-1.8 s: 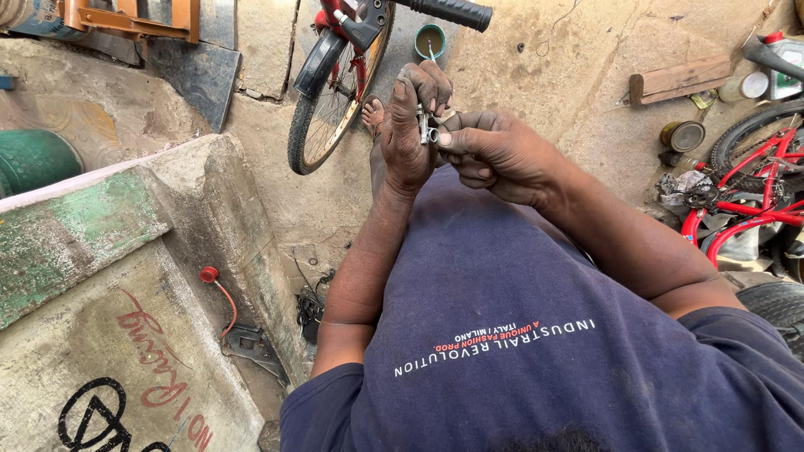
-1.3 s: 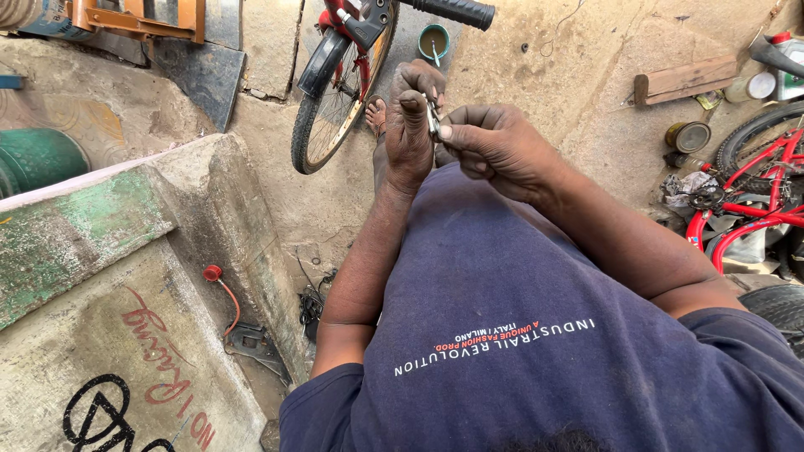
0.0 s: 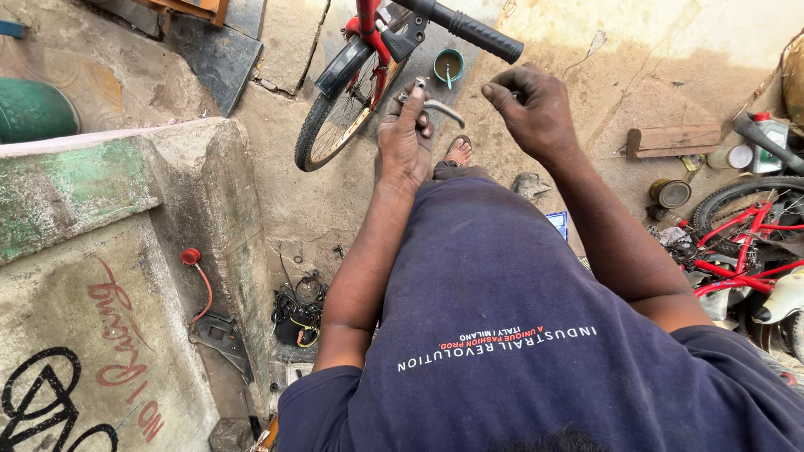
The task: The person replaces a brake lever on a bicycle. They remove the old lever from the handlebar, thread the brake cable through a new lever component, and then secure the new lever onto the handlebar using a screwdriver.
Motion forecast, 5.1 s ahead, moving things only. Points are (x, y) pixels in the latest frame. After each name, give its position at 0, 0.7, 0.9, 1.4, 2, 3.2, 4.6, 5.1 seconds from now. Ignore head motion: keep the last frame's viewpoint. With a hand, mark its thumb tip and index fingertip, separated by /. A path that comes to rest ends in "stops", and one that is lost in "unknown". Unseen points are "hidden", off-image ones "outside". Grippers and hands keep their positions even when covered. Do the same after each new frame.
silver brake lever: (440, 108) (452, 64) (456, 58) (451, 64) (451, 56) (462, 62) (472, 89) (473, 99)
left hand: (419, 95)/(418, 90) (417, 60)/(421, 59) (418, 59)/(422, 59) (418, 57)/(423, 58) (421, 53)/(426, 49) (436, 58)/(434, 47) (445, 63)/(459, 64) (455, 63)/(467, 67)
right hand: (486, 91)/(491, 97) (500, 33)/(507, 37) (504, 28)/(509, 31) (493, 18)/(502, 18) (478, 13)/(490, 11) (456, 8)/outside (487, 41)/(460, 42) (498, 36)/(466, 50)

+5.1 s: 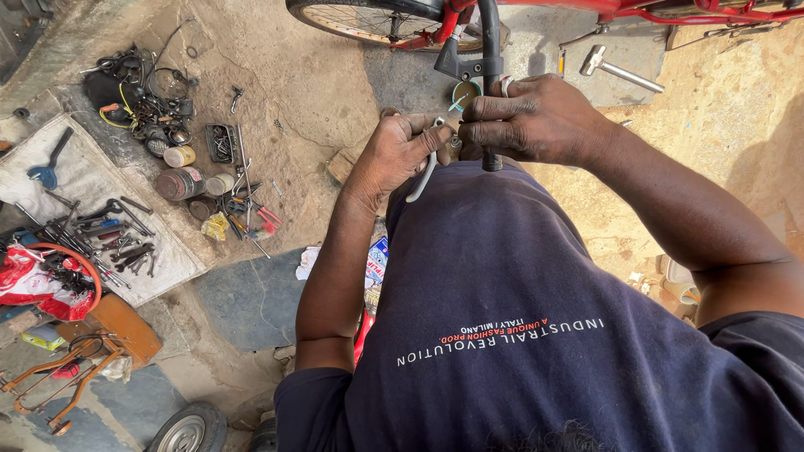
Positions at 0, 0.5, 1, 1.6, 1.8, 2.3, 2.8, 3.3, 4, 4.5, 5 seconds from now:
silver brake lever: (431, 158) (435, 155) (450, 128) (465, 120) (466, 118) (464, 116) (466, 114) (462, 113) (460, 107) stops
small metal bolt: hidden hidden (543, 84) (542, 97) (541, 96) hidden hidden hidden (523, 84) hidden hidden
left hand: (449, 126)/(454, 136) (453, 133)/(456, 126) (444, 99)/(449, 100) (451, 89)/(456, 94) (452, 88)/(458, 93) (453, 85)/(460, 91) (456, 83)/(461, 90) (459, 80)/(454, 91) (451, 79)/(460, 84) (449, 78)/(458, 83) (457, 83)/(460, 86)
right hand: (488, 147)/(465, 128) (484, 125)/(464, 111) (518, 86)/(521, 87) (520, 101)/(520, 99) (518, 99)/(518, 99) (496, 93)/(498, 100) (477, 110)/(498, 110) (478, 109)/(500, 113) (479, 90)/(505, 65) (465, 74)/(464, 48) (465, 79)/(462, 46)

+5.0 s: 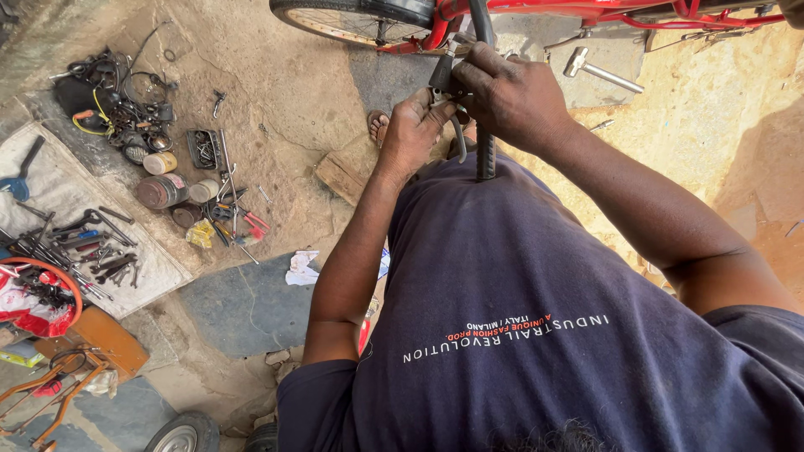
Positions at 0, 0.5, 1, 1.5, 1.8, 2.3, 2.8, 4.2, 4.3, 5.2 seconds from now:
right hand: (462, 99)/(459, 68) (488, 89)/(479, 79) (474, 96)/(472, 87) (469, 93)/(454, 78) (474, 86)/(474, 73) (478, 92)/(478, 76) (476, 96)/(468, 86) (484, 132)/(457, 97) (482, 133)/(457, 97) (475, 120)/(456, 90)

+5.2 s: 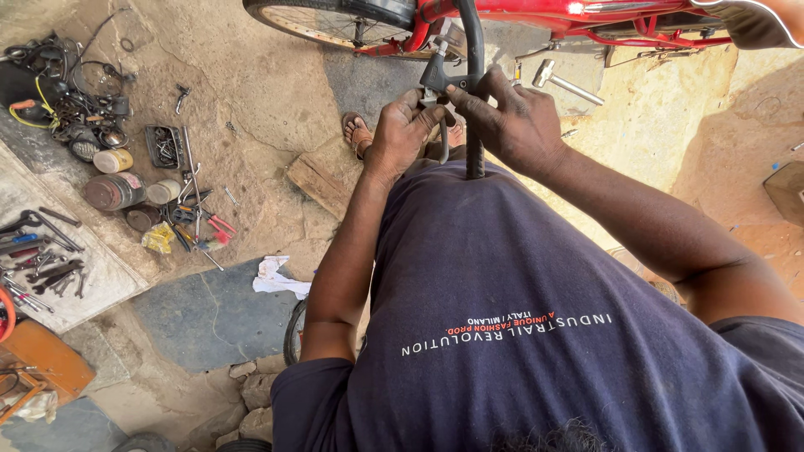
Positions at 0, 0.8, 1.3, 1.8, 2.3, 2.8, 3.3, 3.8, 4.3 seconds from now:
left hand: (443, 105)/(446, 99) (444, 107)/(449, 103) (441, 105)/(450, 100) (425, 92)/(447, 103) (424, 88)/(447, 101) (418, 94)/(444, 113) (420, 101)/(447, 108) (423, 101)/(450, 99) (420, 126)/(424, 105)
right hand: (463, 116)/(446, 84) (450, 102)/(456, 85) (452, 102)/(457, 84) (447, 98)/(457, 79) (445, 102)/(459, 79) (446, 104)/(454, 81) (447, 103)/(459, 81) (453, 97)/(452, 86) (453, 92)/(466, 89)

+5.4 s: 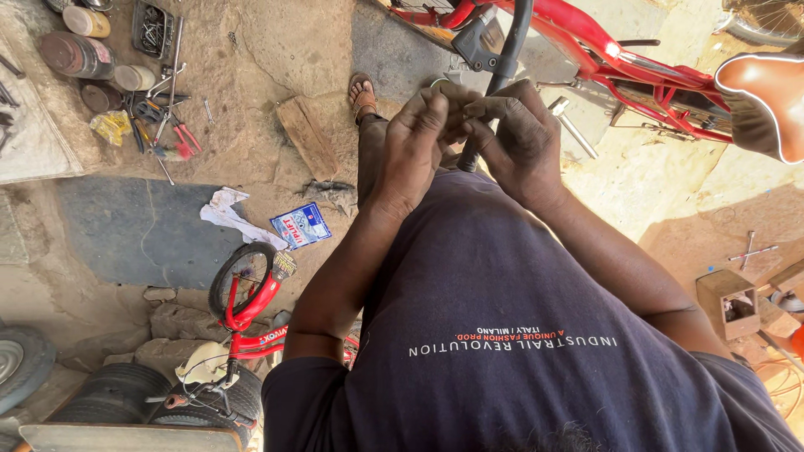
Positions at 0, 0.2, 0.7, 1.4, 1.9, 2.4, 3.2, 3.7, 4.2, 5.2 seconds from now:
left hand: (435, 99)/(465, 91) (456, 122)/(469, 122) (455, 73)/(462, 64) (466, 78)/(468, 66) (469, 76)/(473, 67) (470, 75)/(478, 64) (462, 60)/(471, 58) (464, 64)/(469, 61) (472, 69)/(474, 68) (449, 62)/(473, 66)
right hand: (465, 124)/(472, 109) (466, 130)/(472, 110) (512, 106)/(505, 88) (492, 50)/(489, 46) (478, 71)/(465, 55) (474, 66)/(462, 38) (482, 54)/(505, 68) (480, 56)/(481, 53) (486, 63)/(481, 50) (483, 65)/(478, 56)

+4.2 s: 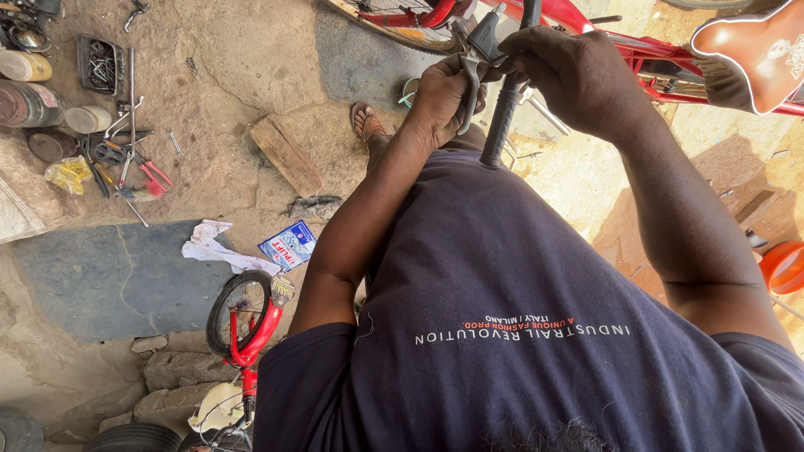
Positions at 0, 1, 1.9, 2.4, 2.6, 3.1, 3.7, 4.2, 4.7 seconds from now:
silver brake lever: (474, 84) (478, 87) (464, 74) stops
left hand: (481, 67)/(482, 66) (461, 63)/(483, 64) (459, 31)/(468, 65) (457, 24)/(473, 59) (460, 23)/(475, 60) (458, 21)/(469, 60) (454, 20)/(473, 59) (452, 23)/(470, 63) (458, 19)/(472, 62)
right hand: (519, 60)/(510, 49) (513, 63)/(505, 54) (495, 51)/(499, 33) (500, 55)/(528, 52) (504, 51)/(507, 40) (500, 73)/(510, 55) (507, 80)/(488, 42) (518, 44)/(507, 41) (509, 71)/(512, 49)

